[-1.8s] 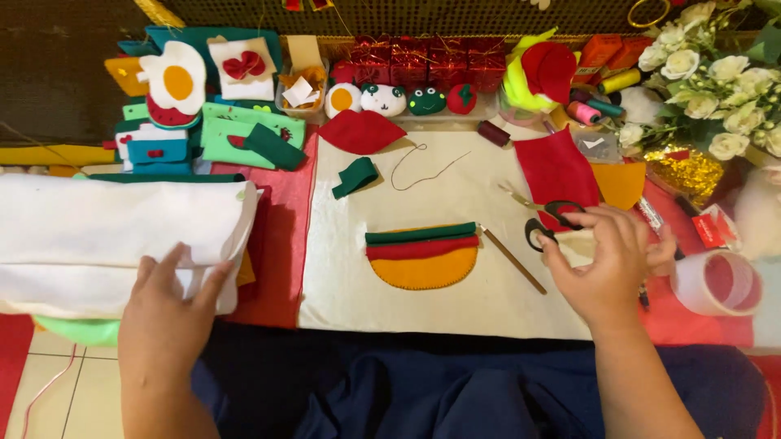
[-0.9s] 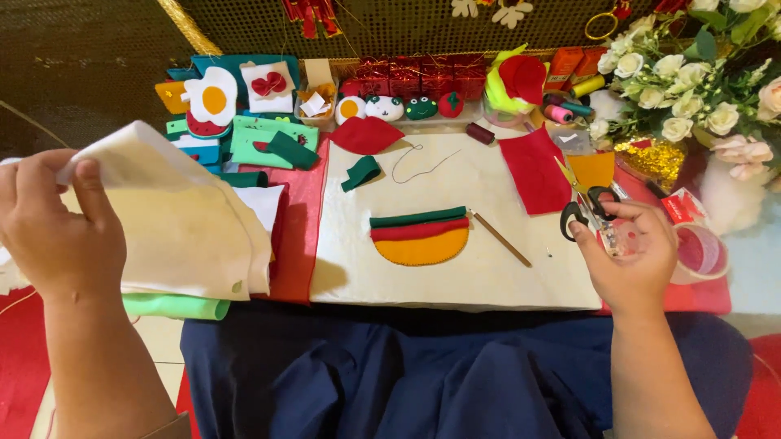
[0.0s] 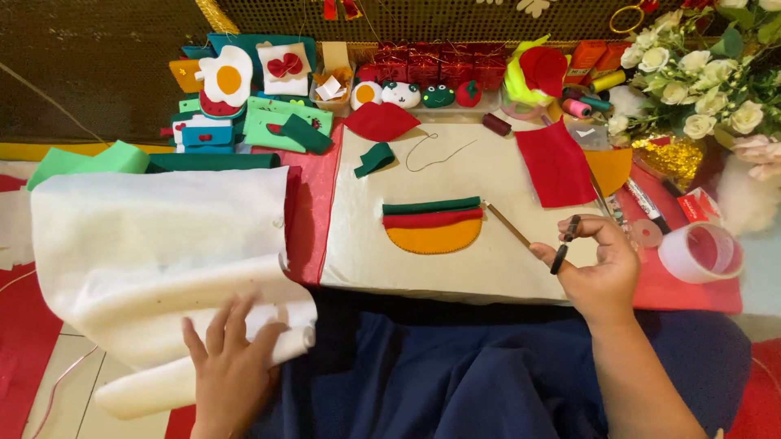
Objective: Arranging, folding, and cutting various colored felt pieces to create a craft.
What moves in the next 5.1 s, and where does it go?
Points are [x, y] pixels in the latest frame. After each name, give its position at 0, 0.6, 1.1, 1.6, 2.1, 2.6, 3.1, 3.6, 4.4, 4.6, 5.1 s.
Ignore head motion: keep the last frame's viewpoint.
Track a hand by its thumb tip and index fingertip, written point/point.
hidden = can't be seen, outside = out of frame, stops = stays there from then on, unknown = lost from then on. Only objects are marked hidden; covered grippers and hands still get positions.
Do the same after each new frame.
large white felt sheet: [165, 268] [259, 296] [261, 304] [283, 296] [276, 291] [276, 257] [283, 270] [278, 272] [307, 249] [304, 265] [304, 257]
black-handled scissors: [566, 238] [533, 256] [488, 253] [465, 206] [494, 225] [393, 235] [426, 224] [424, 230] [471, 241] [468, 248] [464, 261]
red felt strip: [433, 218] [433, 218] [433, 218] [442, 201] [461, 209] [377, 224] [377, 225] [368, 233] [411, 234] [408, 244] [416, 247]
orange stitched felt semicircle: [433, 237] [433, 237] [433, 237] [444, 218] [445, 217] [430, 160] stops
long dark green felt strip: [432, 206] [432, 206] [432, 206] [453, 193] [469, 196] [473, 184] stops
light green felt sheet: [92, 165] [87, 205] [90, 217] [169, 242] stops
left hand: [267, 347]/[276, 325] [342, 414]/[351, 373] [375, 381]/[379, 354] [375, 226]/[378, 221] [360, 240]/[361, 214] [367, 233]/[367, 210] [342, 230]/[354, 216] [335, 238]/[354, 215] [410, 274]/[405, 207] [431, 289]/[386, 225] [388, 241]/[389, 239]
right hand: [535, 251]/[570, 236] [498, 282]/[529, 247] [455, 272]/[494, 239] [480, 227]/[481, 193] [493, 233]/[510, 211] [397, 236]/[406, 216] [417, 232]/[433, 209] [427, 245]/[432, 214] [467, 265]/[484, 226] [458, 266]/[480, 235] [459, 266]/[472, 242]

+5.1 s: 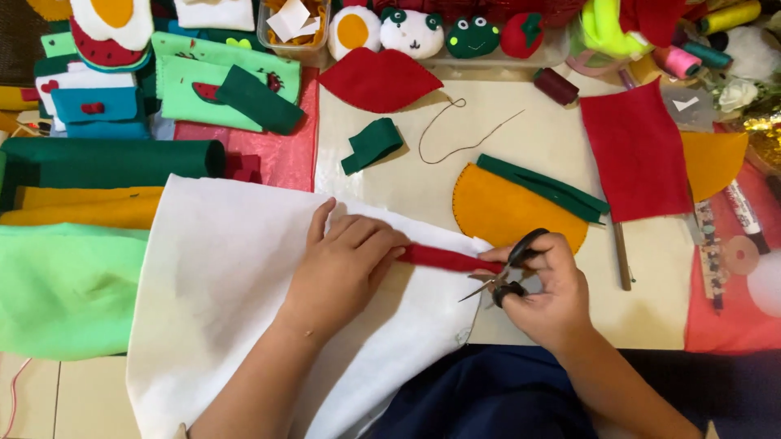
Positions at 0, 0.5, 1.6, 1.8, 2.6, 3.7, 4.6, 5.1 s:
black-handled scissors: [502, 277] [501, 272] [498, 267] [505, 253] [498, 250] [519, 243] [503, 250] [501, 251]
red felt strip: [437, 257] [421, 256] [420, 259] [422, 258] [423, 252] stops
left hand: [398, 253]/[399, 247] [407, 248]/[389, 204] [483, 341]/[452, 254] [478, 329]/[426, 235] [475, 339]/[438, 248] [463, 335]/[432, 243] [377, 237]/[352, 215] [366, 231]/[352, 208]
right hand: [492, 280]/[516, 254] [485, 271]/[511, 249] [500, 285]/[524, 245] [495, 265]/[529, 236] [490, 272]/[522, 231] [508, 258]/[544, 225] [488, 266]/[527, 233] [484, 268]/[522, 233]

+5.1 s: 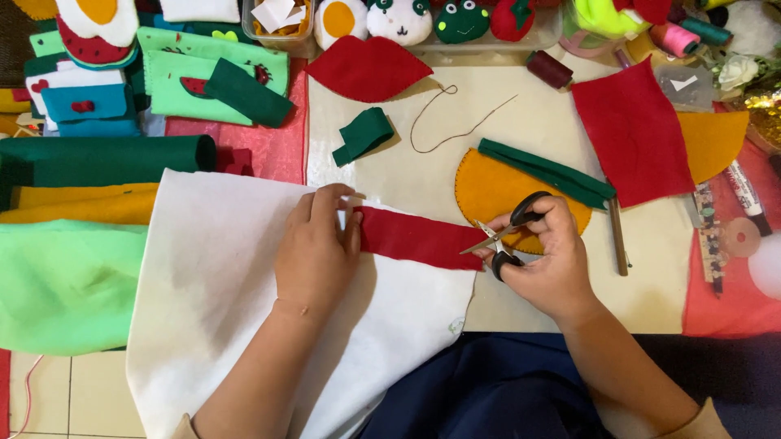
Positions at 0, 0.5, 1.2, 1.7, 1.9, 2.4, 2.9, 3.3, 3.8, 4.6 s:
black-handled scissors: [499, 237] [494, 238] [502, 258] [481, 259] [481, 261] [483, 258] [482, 258] [481, 256] [582, 271] [527, 293]
left hand: [360, 220]/[345, 197] [357, 213]/[344, 202] [355, 218]/[344, 186] [379, 224]/[364, 188] [471, 328]/[439, 243] [461, 314]/[441, 227] [357, 213]/[346, 218] [401, 244]/[409, 213] [473, 317]/[463, 247] [459, 300]/[443, 233]
right hand: [482, 254]/[521, 218] [479, 256]/[515, 219] [475, 262]/[522, 226] [475, 262]/[505, 232] [473, 275]/[506, 236] [478, 277]/[505, 231] [468, 267]/[501, 232] [471, 266]/[503, 233] [559, 298]/[562, 282] [519, 320]/[565, 332]

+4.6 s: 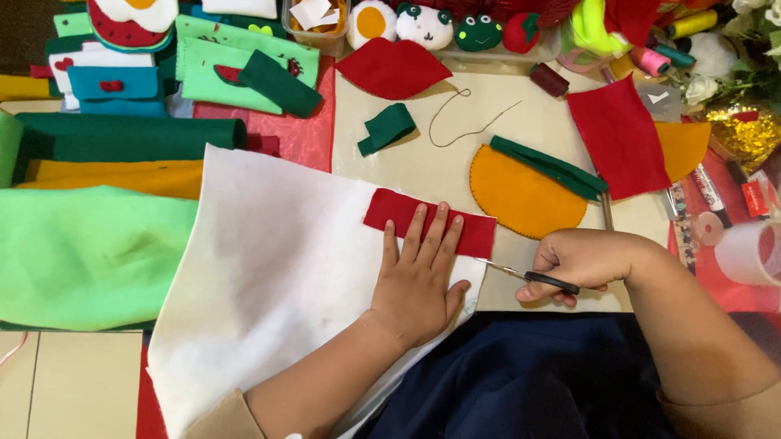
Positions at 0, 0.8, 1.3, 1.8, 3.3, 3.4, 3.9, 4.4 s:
black-handled scissors: [527, 276] [524, 271] [519, 272] [516, 275] [499, 275] [498, 274] [493, 273] [494, 269]
left hand: [467, 281]/[454, 219] [454, 281]/[451, 214] [430, 266]/[450, 199] [436, 269]/[445, 192] [418, 277]/[423, 190] [418, 277]/[420, 187] [419, 276]/[416, 183] [420, 276]/[416, 182]
right hand: [520, 300]/[561, 310] [514, 298]/[559, 298] [512, 297]/[554, 291] [511, 302]/[553, 295] [491, 304]/[537, 297] [489, 304]/[537, 298] [488, 301]/[535, 298] [486, 294]/[530, 296]

